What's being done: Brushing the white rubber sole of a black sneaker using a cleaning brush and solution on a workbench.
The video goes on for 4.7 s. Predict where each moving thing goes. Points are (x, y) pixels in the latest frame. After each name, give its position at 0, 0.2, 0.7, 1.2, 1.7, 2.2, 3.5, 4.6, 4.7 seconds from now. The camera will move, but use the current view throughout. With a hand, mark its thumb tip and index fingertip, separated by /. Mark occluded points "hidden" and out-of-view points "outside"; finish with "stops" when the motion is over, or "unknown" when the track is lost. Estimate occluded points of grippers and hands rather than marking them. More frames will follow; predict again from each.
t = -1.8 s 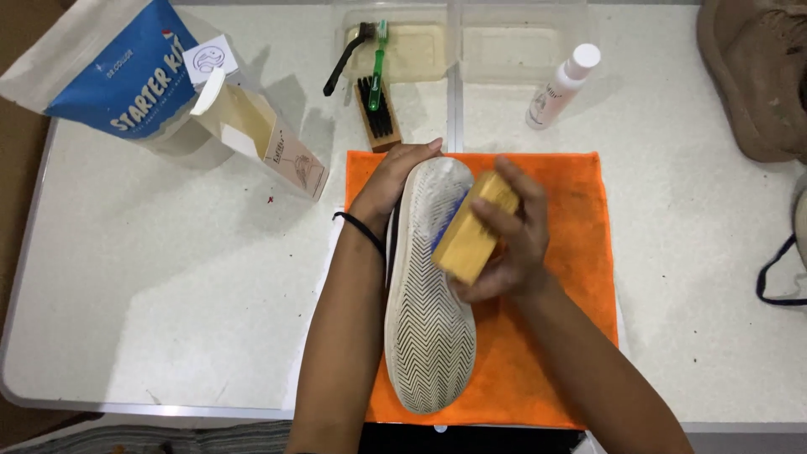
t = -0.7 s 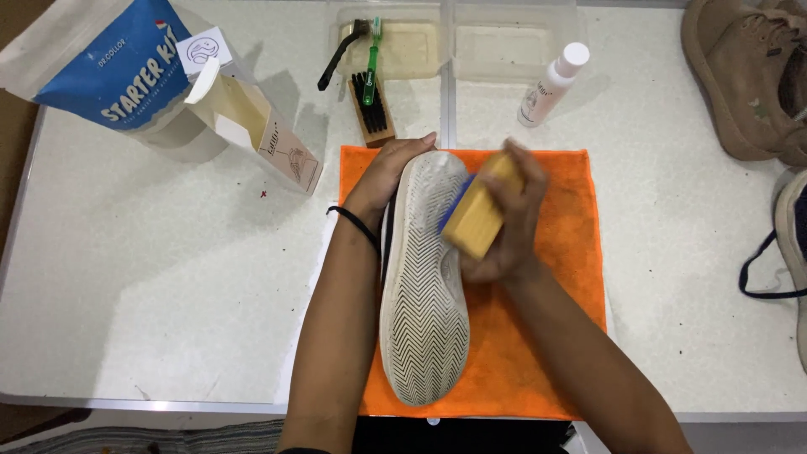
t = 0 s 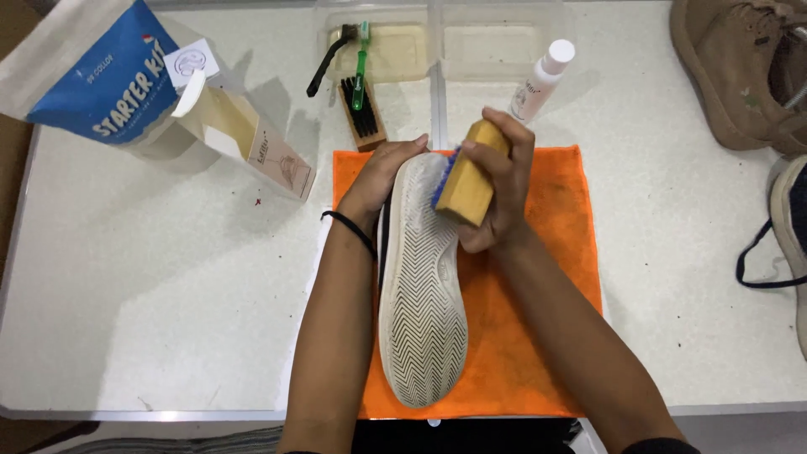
wooden brush with blue bristles: (470, 174) (470, 197) (480, 175) (483, 171) (476, 180) (461, 207) (470, 189) (481, 176) (469, 198)
right hand: (454, 251)/(462, 152) (450, 267)/(463, 172) (444, 220)/(476, 146) (452, 220)/(483, 140) (438, 225)/(476, 148) (444, 278)/(452, 179) (445, 252)/(482, 158) (451, 234)/(485, 146) (446, 262)/(468, 170)

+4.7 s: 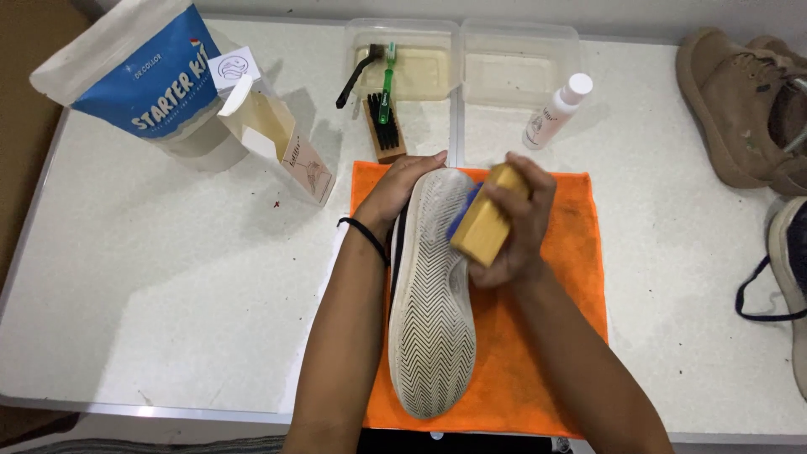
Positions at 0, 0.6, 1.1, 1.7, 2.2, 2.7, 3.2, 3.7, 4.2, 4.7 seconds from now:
wooden brush with blue bristles: (487, 216) (493, 205) (498, 197) (487, 213) (501, 199) (485, 212) (501, 209) (482, 231) (491, 191) (483, 182)
right hand: (461, 276)/(487, 189) (464, 265)/(499, 176) (476, 249)/(506, 166) (450, 260)/(488, 188) (476, 257)/(501, 175) (456, 276)/(498, 180) (468, 257)/(525, 190) (489, 290)/(507, 214) (454, 220)/(524, 170) (441, 215)/(519, 157)

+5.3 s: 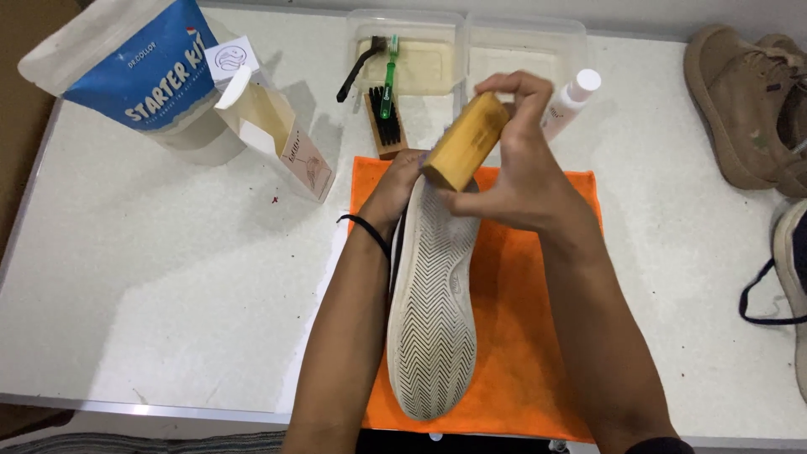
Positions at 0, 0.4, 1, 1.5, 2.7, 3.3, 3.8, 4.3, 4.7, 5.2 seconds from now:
wooden brush with blue bristles: (465, 144) (491, 143) (473, 156) (476, 169) (449, 186) (463, 150) (466, 172) (462, 194) (451, 192) (464, 179)
left hand: (437, 154)/(433, 181) (452, 151)/(449, 179) (448, 152)/(437, 179) (449, 150)/(446, 179) (439, 155)/(451, 173) (439, 158)/(424, 179) (437, 161)/(450, 170) (436, 159)/(427, 178) (433, 167)/(412, 183) (438, 160)/(431, 182)
right hand: (436, 187)/(487, 89) (468, 204)/(511, 89) (445, 214)/(494, 81) (456, 225)/(489, 120) (439, 241)/(450, 124) (442, 200)/(479, 87) (458, 225)/(461, 125) (465, 251)/(448, 165) (443, 259)/(430, 199) (439, 237)/(442, 181)

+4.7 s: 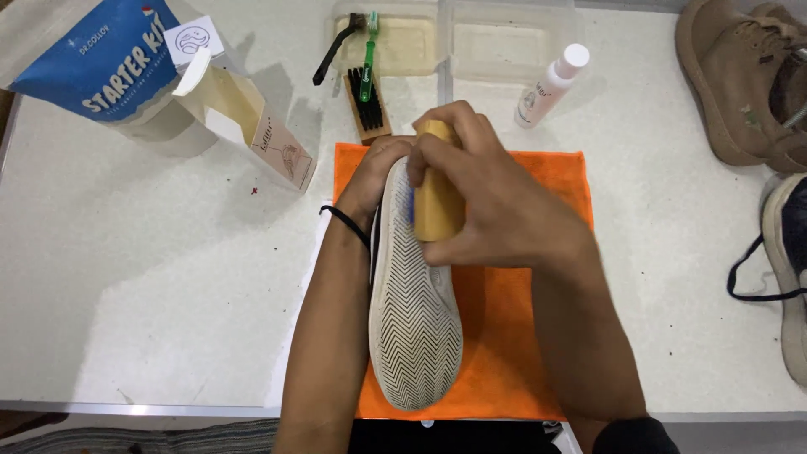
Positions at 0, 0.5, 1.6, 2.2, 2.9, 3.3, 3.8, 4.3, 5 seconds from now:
wooden brush with blue bristles: (435, 180) (448, 166) (464, 182) (455, 151) (435, 191) (432, 189) (445, 160) (459, 165) (458, 129)
left hand: (418, 153)/(397, 170) (424, 145)/(416, 169) (431, 145)/(408, 168) (431, 145)/(441, 154) (421, 146)/(400, 166) (424, 138)/(417, 169) (429, 144)/(405, 168) (434, 145)/(440, 164) (428, 144)/(403, 166)
right hand: (429, 250)/(414, 188) (424, 227)/(426, 168) (461, 250)/(444, 190) (426, 203)/(442, 138) (447, 260)/(397, 183) (429, 262)/(391, 178) (436, 228)/(419, 148) (446, 232)/(437, 154) (439, 193)/(450, 105)

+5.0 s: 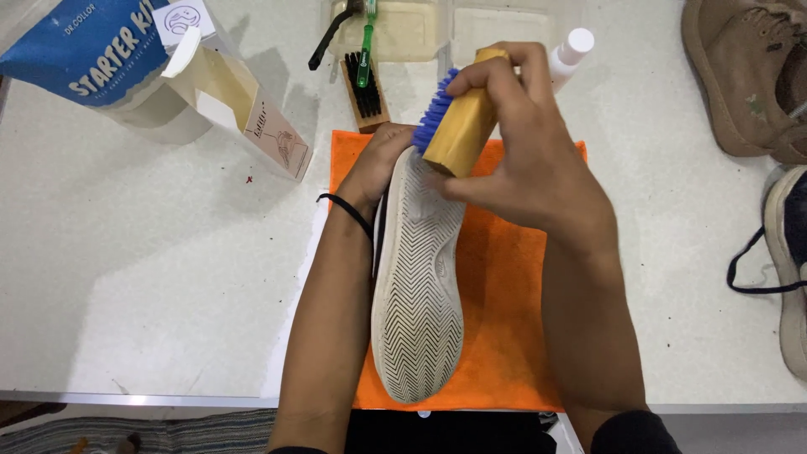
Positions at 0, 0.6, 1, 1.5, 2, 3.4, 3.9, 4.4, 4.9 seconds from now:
left hand: (427, 132)/(402, 155) (431, 135)/(436, 154) (429, 136)/(442, 150) (423, 135)/(401, 154) (425, 136)/(409, 156) (431, 133)/(425, 155) (427, 136)/(409, 155) (426, 136)/(403, 155) (432, 133)/(442, 146)
right hand: (438, 181)/(451, 89) (460, 187)/(459, 104) (457, 177)/(464, 93) (439, 168)/(457, 83) (437, 168)/(457, 88) (451, 186)/(451, 98) (445, 194)/(443, 110) (444, 191)/(440, 110) (460, 189)/(454, 109)

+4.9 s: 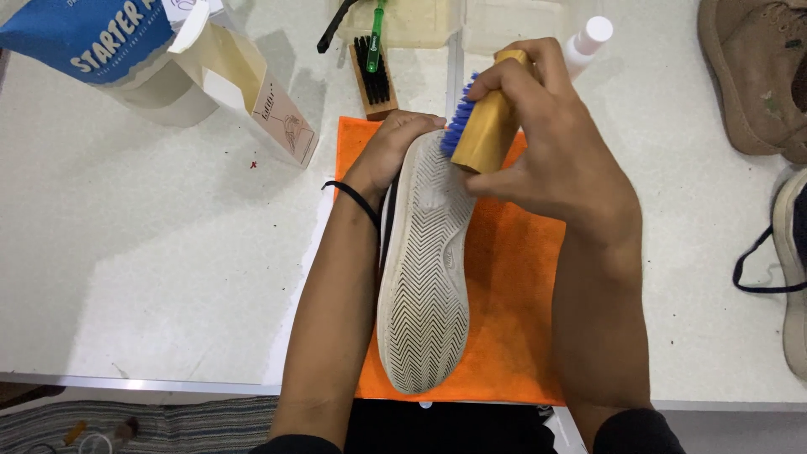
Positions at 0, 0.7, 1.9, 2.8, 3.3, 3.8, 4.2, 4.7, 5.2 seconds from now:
wooden brush with blue bristles: (483, 113) (477, 112) (455, 135) (469, 142) (464, 156) (454, 157) (475, 164) (477, 173) (474, 167)
left hand: (442, 122)/(452, 135) (438, 124)/(418, 146) (438, 120)/(427, 145) (443, 122)/(442, 145) (442, 124)/(435, 146) (439, 127)/(414, 146) (446, 121)/(427, 147) (447, 120)/(440, 143) (442, 118)/(444, 131)
right hand: (472, 179)/(471, 95) (457, 183)/(461, 89) (437, 201)/(454, 117) (460, 212)/(472, 129) (453, 227)/(453, 145) (442, 229)/(439, 145) (465, 239)/(455, 153) (465, 246)/(457, 165) (465, 246)/(450, 157)

